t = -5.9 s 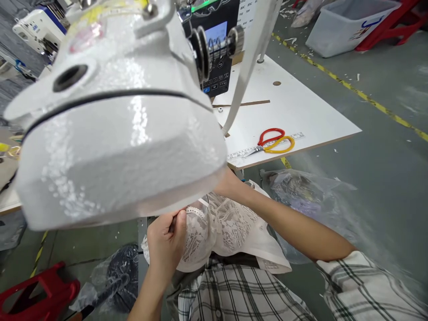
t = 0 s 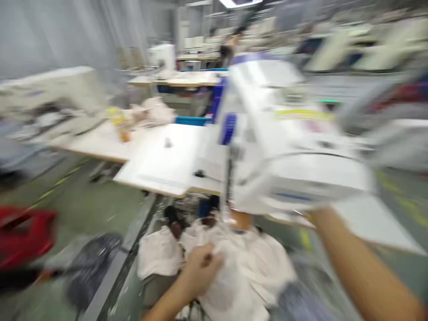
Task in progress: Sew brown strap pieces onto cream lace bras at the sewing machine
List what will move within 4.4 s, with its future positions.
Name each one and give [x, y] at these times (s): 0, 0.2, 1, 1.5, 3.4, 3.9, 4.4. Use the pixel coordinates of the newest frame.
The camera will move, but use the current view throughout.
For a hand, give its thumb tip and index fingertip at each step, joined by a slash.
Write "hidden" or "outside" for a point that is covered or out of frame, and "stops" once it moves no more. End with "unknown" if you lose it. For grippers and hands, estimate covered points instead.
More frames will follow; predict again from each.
cream lace bra: [226, 281] [242, 274] [259, 295] [253, 279] [258, 243] [260, 251] [272, 246]
brown strap piece: hidden hidden [282, 245] [268, 238] hidden hidden hidden
left hand: [224, 250]/[222, 261] [236, 242]/[229, 254] [267, 260]/[250, 272] [254, 250]/[242, 263] [251, 216]/[254, 217] [246, 215]/[248, 213] [251, 217]/[253, 216]

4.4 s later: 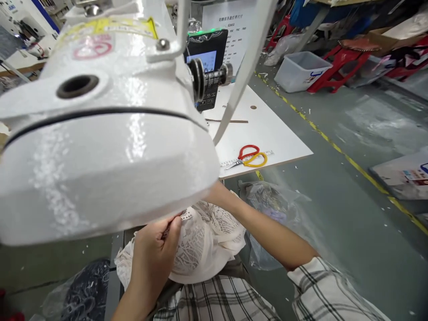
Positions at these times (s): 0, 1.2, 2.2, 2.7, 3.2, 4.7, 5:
cream lace bra: [204, 243] [199, 237] [202, 238] [206, 238] [209, 233] [197, 236] [200, 240]
left hand: [178, 220]/[183, 212] [167, 223]/[171, 214] [186, 230]/[183, 209] [188, 225]/[187, 203] [186, 227]/[184, 208] [165, 219]/[159, 208] [172, 230]/[166, 220]

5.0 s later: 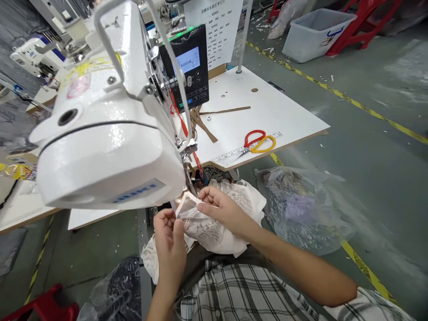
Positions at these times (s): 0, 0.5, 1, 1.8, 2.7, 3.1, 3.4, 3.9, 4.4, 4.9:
cream lace bra: [211, 227] [227, 235] [251, 233] [226, 216] stops
cream lace bra: [149, 257] [149, 257] [149, 257] [149, 257] [157, 263] [162, 270] outside [244, 296] [224, 248] [232, 256]
brown strap piece: hidden [214, 196] [227, 207] [229, 194] [229, 194] [229, 194] hidden hidden hidden hidden
brown strap piece: hidden hidden hidden hidden hidden hidden hidden hidden [199, 117] [211, 94]
left hand: [178, 218]/[174, 211] [216, 245]/[197, 227] [187, 239]/[191, 231] [180, 249]/[179, 239] [161, 268]/[157, 265] [151, 255]/[148, 252] [137, 261]/[137, 258] [204, 255]/[223, 263] [212, 221]/[212, 235] [214, 221]/[217, 212]
right hand: [196, 205]/[197, 199] [229, 228]/[217, 214] [279, 246]/[250, 205] [229, 205]/[224, 187] [178, 288]/[169, 260] [170, 306]/[172, 296] outside [267, 298]/[236, 268] [203, 130]/[208, 125] [223, 86]/[206, 91]

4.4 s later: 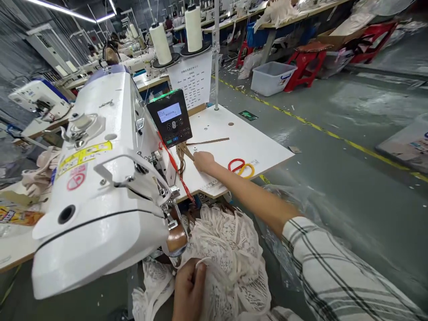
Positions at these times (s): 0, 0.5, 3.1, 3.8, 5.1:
cream lace bra: [217, 294] [225, 301] [210, 303] [205, 284] [204, 273]
brown strap piece: [187, 152] [193, 141] hidden hidden hidden
left hand: [203, 261]/[205, 278] [204, 265]/[206, 253] [166, 252]/[173, 237] [170, 252]/[176, 242] [162, 259]/[165, 247]
right hand: [191, 163]/[195, 158] [202, 136]/[190, 138] unknown

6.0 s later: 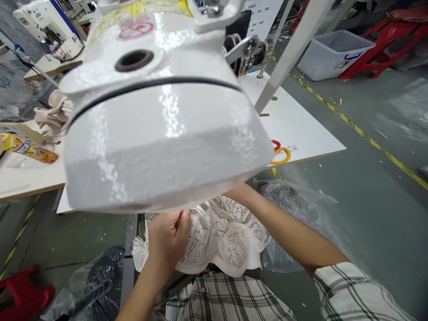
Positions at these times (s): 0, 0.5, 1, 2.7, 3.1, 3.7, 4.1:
cream lace bra: [215, 236] [220, 236] [219, 234] [187, 257] [226, 286] [208, 319] [217, 276]
left hand: [186, 210]/[191, 201] [188, 210]/[192, 200] [183, 212]/[186, 203] [169, 244]/[166, 264] unknown

